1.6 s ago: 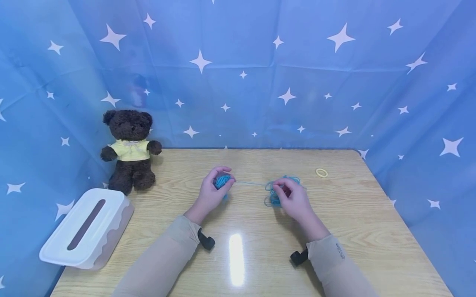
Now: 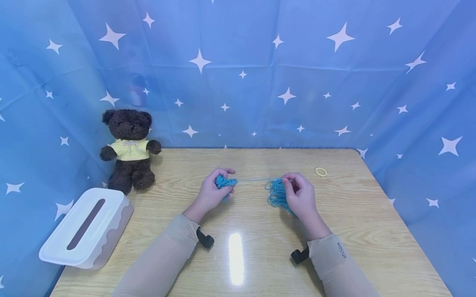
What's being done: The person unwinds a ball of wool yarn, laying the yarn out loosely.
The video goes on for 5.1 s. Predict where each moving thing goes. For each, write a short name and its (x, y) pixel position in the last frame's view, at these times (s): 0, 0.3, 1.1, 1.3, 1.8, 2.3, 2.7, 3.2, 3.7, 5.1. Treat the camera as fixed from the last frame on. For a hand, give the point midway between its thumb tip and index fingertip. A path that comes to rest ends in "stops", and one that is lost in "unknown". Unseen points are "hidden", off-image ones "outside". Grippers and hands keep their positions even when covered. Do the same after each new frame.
turquoise yarn ball: (224, 181) (224, 182) (221, 181) (220, 180) (215, 176) (222, 181) (223, 180) (223, 181) (222, 178) (215, 178)
left hand: (236, 183) (239, 181) (236, 181) (235, 177) (232, 169) (238, 173) (236, 174) (238, 174) (238, 171) (231, 174)
right hand: (289, 180) (290, 179) (302, 180) (305, 184) (310, 191) (301, 198) (263, 192) (245, 192) (274, 187) (310, 200)

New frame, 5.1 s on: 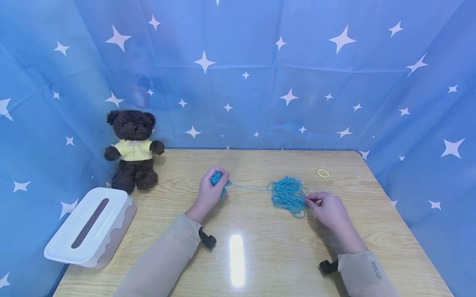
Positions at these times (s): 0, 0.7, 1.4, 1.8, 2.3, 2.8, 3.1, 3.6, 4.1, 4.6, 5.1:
left hand: (233, 175) (240, 179) (242, 180) (237, 174) (229, 171) (233, 173) (234, 174) (236, 175) (234, 174) stops
right hand: (312, 201) (248, 189) (270, 186) (293, 183) (314, 187) (309, 193) (284, 188) (243, 189) (255, 187) (291, 182) (314, 184)

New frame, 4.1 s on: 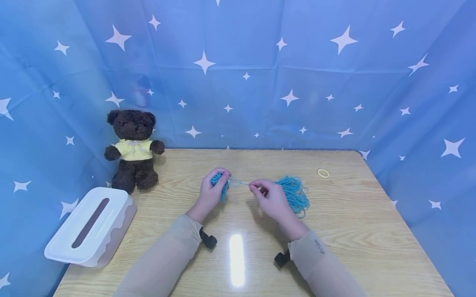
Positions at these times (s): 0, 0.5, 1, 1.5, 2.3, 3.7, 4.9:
right hand: (256, 187) (291, 182) (314, 185) (313, 195) (243, 188) (314, 180) (246, 189)

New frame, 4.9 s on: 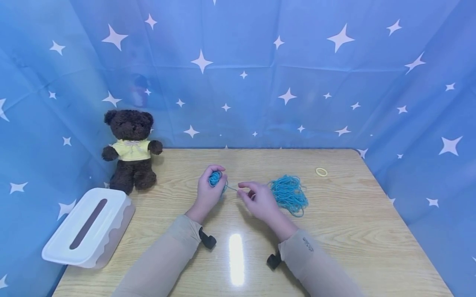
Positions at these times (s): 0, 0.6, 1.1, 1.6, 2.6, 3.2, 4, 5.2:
right hand: (244, 189) (250, 186) (288, 178) (303, 181) (296, 185) (237, 183) (281, 166) (276, 172)

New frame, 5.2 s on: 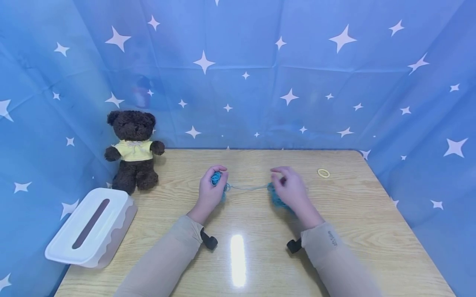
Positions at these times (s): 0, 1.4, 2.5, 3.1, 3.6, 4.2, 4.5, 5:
right hand: (278, 173) (283, 167) (299, 168) (247, 186) (245, 190) (254, 183) (277, 170) (307, 164)

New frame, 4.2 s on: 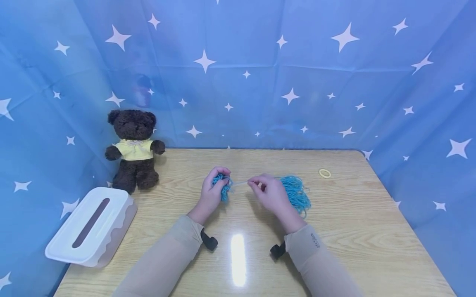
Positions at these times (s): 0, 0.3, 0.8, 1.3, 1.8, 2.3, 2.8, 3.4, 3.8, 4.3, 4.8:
right hand: (254, 183) (278, 170) (308, 164) (306, 170) (242, 187) (256, 180) (282, 168) (302, 162) (308, 164) (305, 172) (262, 172)

